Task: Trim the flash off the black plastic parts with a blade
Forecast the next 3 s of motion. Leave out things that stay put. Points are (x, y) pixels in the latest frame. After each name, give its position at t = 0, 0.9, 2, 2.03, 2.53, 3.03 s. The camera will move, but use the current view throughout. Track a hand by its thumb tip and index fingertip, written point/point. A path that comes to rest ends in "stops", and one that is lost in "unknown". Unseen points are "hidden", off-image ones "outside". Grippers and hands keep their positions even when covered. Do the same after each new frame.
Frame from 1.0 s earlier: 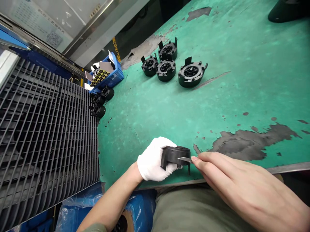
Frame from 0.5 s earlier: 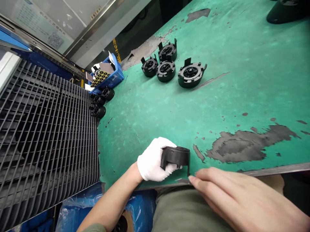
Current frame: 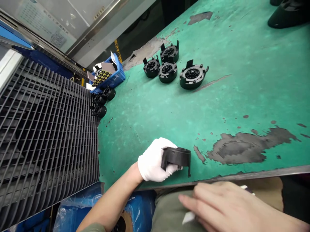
round black plastic part with tabs: (177, 157) (177, 156) (178, 151) (178, 151) (178, 154) (179, 155)
slim metal utility knife: (194, 215) (190, 166) (195, 159) (195, 159) (196, 155) (196, 162)
left hand: (180, 169)/(178, 156) (179, 169)/(177, 152) (184, 165)/(177, 144) (183, 164)/(177, 144) (182, 166)/(179, 153) (179, 167)/(179, 158)
right hand: (199, 203)/(183, 196) (216, 177)/(190, 169) (201, 162)/(191, 161) (202, 161)/(191, 160) (204, 157)/(195, 155) (200, 167)/(195, 165)

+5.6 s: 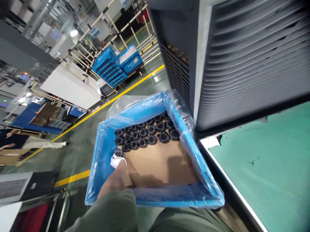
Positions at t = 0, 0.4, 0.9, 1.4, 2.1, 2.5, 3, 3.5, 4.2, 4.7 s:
left hand: (129, 148)/(125, 150) (134, 143)/(130, 144) unknown

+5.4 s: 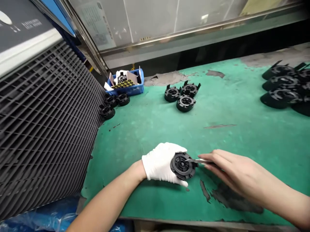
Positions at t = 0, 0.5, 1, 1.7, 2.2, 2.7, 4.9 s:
slim metal utility knife: (200, 161) (200, 159) (194, 161) (203, 171) (195, 168) (200, 167) (200, 165)
left hand: (192, 194)/(182, 165) (189, 189)/(188, 159) (190, 189)/(182, 168) (193, 196)/(185, 157) (194, 190)/(190, 158) (193, 190)/(189, 163) (195, 190)/(189, 163)
right hand: (205, 163)/(200, 159) (206, 158)/(197, 157) (199, 160)/(193, 159) (211, 181)/(204, 174) (212, 181)/(197, 169) (209, 176)/(204, 171) (211, 164)/(205, 165)

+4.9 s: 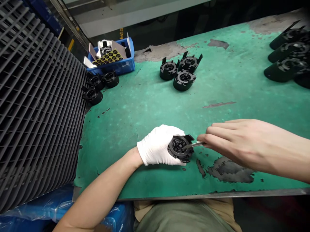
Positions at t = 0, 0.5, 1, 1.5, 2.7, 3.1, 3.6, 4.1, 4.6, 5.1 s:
round black plastic part with tabs: (180, 148) (181, 148) (188, 148) (189, 148) (188, 150) stops
slim metal utility knife: (198, 144) (214, 140) (216, 158) (205, 139) (201, 152) (196, 149) (195, 149) (194, 146) (194, 144) (194, 143)
left hand: (191, 168)/(186, 143) (184, 169)/(188, 132) (181, 161)/(187, 130) (196, 171)/(190, 137) (201, 178)/(188, 141) (200, 176)/(188, 143) (201, 176)/(189, 143) (199, 175)/(191, 141) (201, 176)/(191, 140) (202, 176)/(188, 143)
right hand: (210, 142)/(203, 144) (211, 145)/(206, 142) (216, 158)/(208, 155) (213, 139)/(204, 138) (208, 159)/(196, 150) (209, 162)/(192, 146) (210, 162)/(192, 145) (222, 160)/(192, 143) (225, 148)/(190, 141) (224, 142)/(191, 143)

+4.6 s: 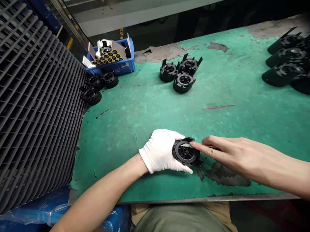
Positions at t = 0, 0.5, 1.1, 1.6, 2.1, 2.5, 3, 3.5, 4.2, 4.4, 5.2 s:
round black plastic part with tabs: (186, 152) (187, 153) (187, 153) (187, 154) (187, 161) stops
slim metal utility knife: (193, 146) (193, 145) (195, 146) (199, 146) (194, 145) (194, 145) (194, 144) (194, 145) (197, 141) (195, 143) (192, 143)
left hand: (199, 179)/(190, 143) (200, 179)/(186, 145) (200, 178)/(186, 143) (199, 175)/(189, 151) (190, 179)/(191, 153) (190, 179)/(190, 156) (190, 178)/(191, 155) (191, 179)/(190, 155) (189, 178)/(191, 153) (186, 179)/(190, 137) (189, 179)/(190, 140)
right hand: (223, 151)/(189, 143) (222, 145)/(189, 145) (222, 142)/(190, 143) (225, 145)/(200, 143) (213, 136)/(195, 142) (214, 140)/(198, 146) (211, 134)/(195, 142) (214, 137)/(198, 145) (213, 132)/(200, 141) (209, 132)/(196, 141) (199, 131)/(195, 141)

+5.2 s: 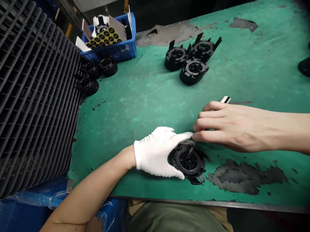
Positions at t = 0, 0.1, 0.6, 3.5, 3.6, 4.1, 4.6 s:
slim metal utility knife: (196, 142) (194, 142) (194, 131) (204, 159) (204, 159) (218, 167) (210, 175)
left hand: (188, 181)/(194, 139) (188, 181)/(193, 139) (187, 183)/(192, 121) (185, 178)/(196, 130) (186, 179)/(195, 130) (185, 177)/(196, 135) (191, 185)/(188, 145)
right hand: (206, 130)/(200, 141) (203, 130)/(199, 142) (194, 132)/(195, 140) (215, 176)/(215, 177) (217, 178)/(214, 178) (219, 174)/(213, 167) (219, 186)/(209, 172)

